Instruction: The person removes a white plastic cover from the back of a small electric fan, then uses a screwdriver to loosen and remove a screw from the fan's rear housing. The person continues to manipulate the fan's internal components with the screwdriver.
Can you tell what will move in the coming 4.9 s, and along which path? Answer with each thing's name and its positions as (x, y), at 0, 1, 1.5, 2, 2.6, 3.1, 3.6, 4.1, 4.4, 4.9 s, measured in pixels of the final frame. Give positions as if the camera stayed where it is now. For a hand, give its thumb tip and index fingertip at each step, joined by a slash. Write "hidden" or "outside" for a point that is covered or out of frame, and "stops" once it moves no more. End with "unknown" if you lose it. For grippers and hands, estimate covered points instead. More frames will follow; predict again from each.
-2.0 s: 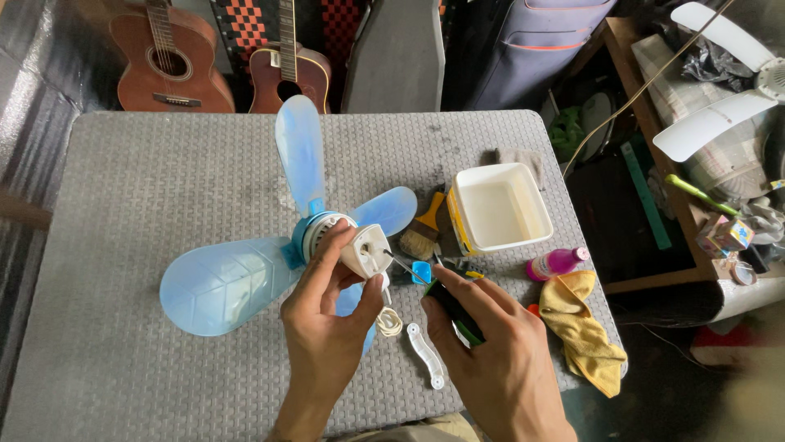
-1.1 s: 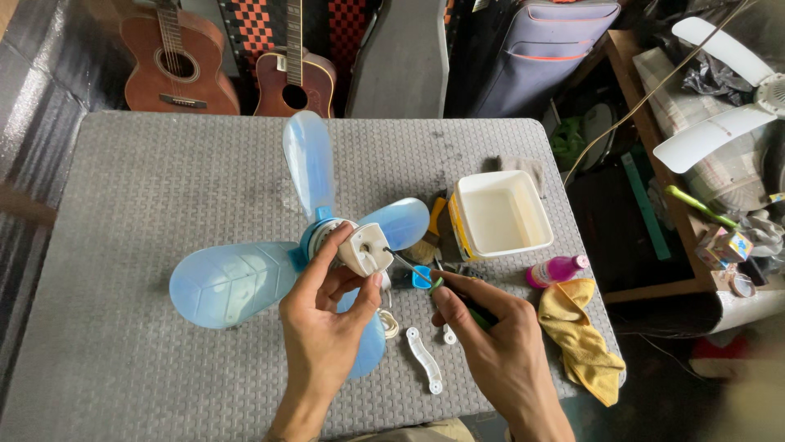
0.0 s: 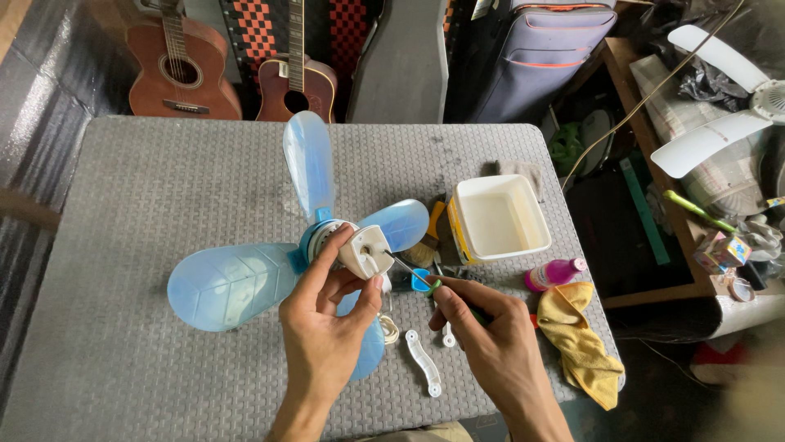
small fan with blue blades: (328, 244) (331, 249) (342, 247) (344, 246) (341, 240) (336, 234) (333, 225) (341, 212) (349, 208) (372, 190)
green and black screwdriver: (451, 296) (439, 317) (446, 326) (456, 321) (461, 314) (462, 300) (468, 289) (475, 284) (473, 291) (502, 261)
left hand: (379, 285)/(349, 230) (379, 277)/(353, 236) (379, 271)/(355, 235) (385, 273)/(359, 236) (384, 276)/(357, 233) (406, 283)/(367, 230) (399, 275)/(367, 223) (403, 268)/(372, 212) (409, 264)/(374, 208) (428, 247)/(396, 189)
right hand: (440, 292)/(432, 286) (422, 328)/(433, 279) (426, 335)/(435, 285) (438, 336)/(447, 287) (443, 333)/(448, 289) (443, 313)/(456, 280) (448, 297)/(464, 255) (461, 290)/(474, 277) (460, 313)/(494, 255) (488, 288)/(532, 236)

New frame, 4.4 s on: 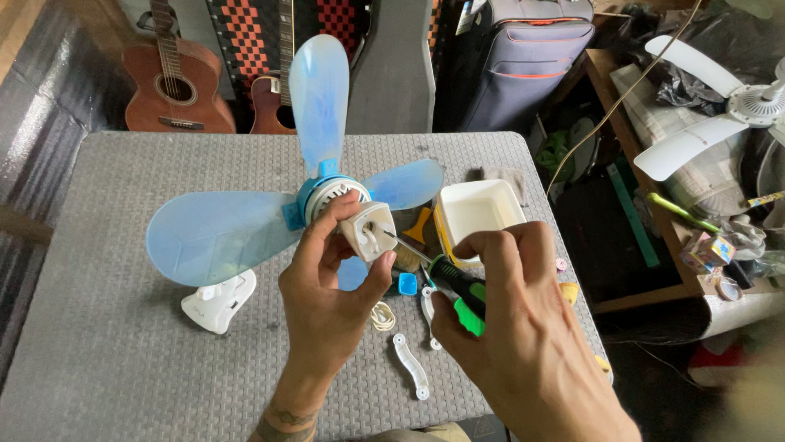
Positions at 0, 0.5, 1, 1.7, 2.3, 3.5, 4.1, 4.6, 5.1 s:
small fan with blue blades: (332, 204) (353, 185) (360, 177) (360, 163) (365, 158) (362, 159) (365, 160) (359, 159) (358, 155)
green and black screwdriver: (450, 276) (471, 242) (471, 228) (462, 238) (469, 239) (476, 212) (480, 213) stops
left hand: (391, 256)/(357, 204) (409, 239)/(376, 184) (410, 223)/(373, 172) (411, 218)/(376, 167) (414, 213)/(383, 161) (413, 210)/(380, 158) stops
right hand: (438, 298)/(469, 241) (461, 270)/(497, 217) (461, 258)/(511, 207) (438, 267)/(476, 223) (456, 264)/(500, 211) (467, 247)/(500, 190) (474, 245)/(503, 177) (467, 242)/(498, 197) (478, 245)/(518, 190)

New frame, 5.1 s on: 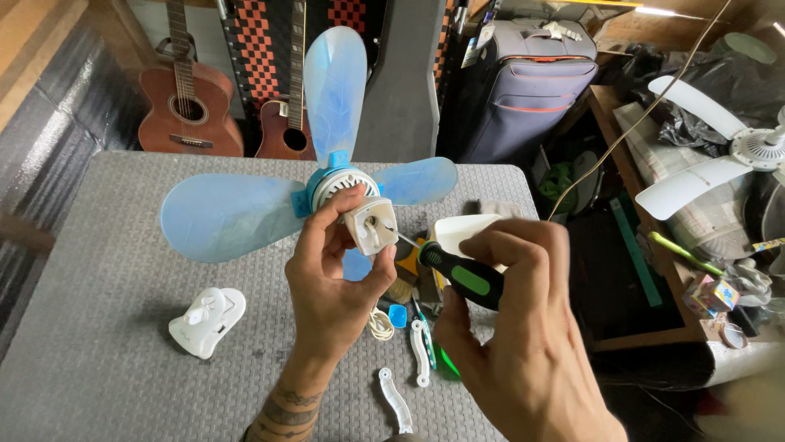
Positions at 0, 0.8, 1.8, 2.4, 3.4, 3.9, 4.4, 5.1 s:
small fan with blue blades: (340, 195) (334, 201) (329, 205) (331, 209) (336, 201) (330, 180) (336, 179) (330, 193)
green and black screwdriver: (449, 265) (450, 276) (457, 275) (460, 258) (460, 275) (453, 278) (463, 280) (460, 276)
right hand: (444, 294)/(483, 243) (440, 295)/(458, 263) (449, 281)/(489, 240) (461, 267)/(492, 228) (441, 290)/(468, 260) (449, 288)/(461, 273) (442, 285)/(466, 258) (443, 276)/(463, 253)

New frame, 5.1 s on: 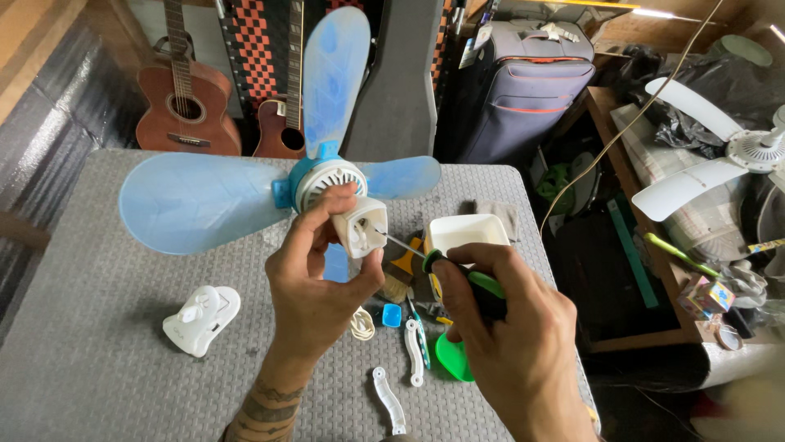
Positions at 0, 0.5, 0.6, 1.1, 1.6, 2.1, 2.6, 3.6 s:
small fan with blue blades: (328, 190) (343, 206) (343, 210) (353, 216) (370, 224) (334, 252) (273, 282) (361, 232)
green and black screwdriver: (451, 271) (450, 274) (448, 275) (462, 277) (484, 270) (415, 314) (376, 364) (420, 364)
small blue square container: (391, 316) (391, 316) (391, 316) (391, 316) (391, 316) (391, 316) (391, 316) (448, 274)
left hand: (379, 252)/(350, 196) (387, 264)/(364, 213) (387, 265)/(362, 214) (393, 268)/(368, 217) (393, 256)/(369, 211) (343, 274)/(320, 233) (266, 297)/(243, 264) (324, 249)/(337, 210)
right hand: (440, 274)/(460, 251) (440, 277)/(464, 263) (439, 285)/(467, 262) (451, 288)/(473, 267) (481, 284)/(486, 305) (403, 327)/(410, 323) (373, 373)/(380, 362) (452, 275)/(455, 263)

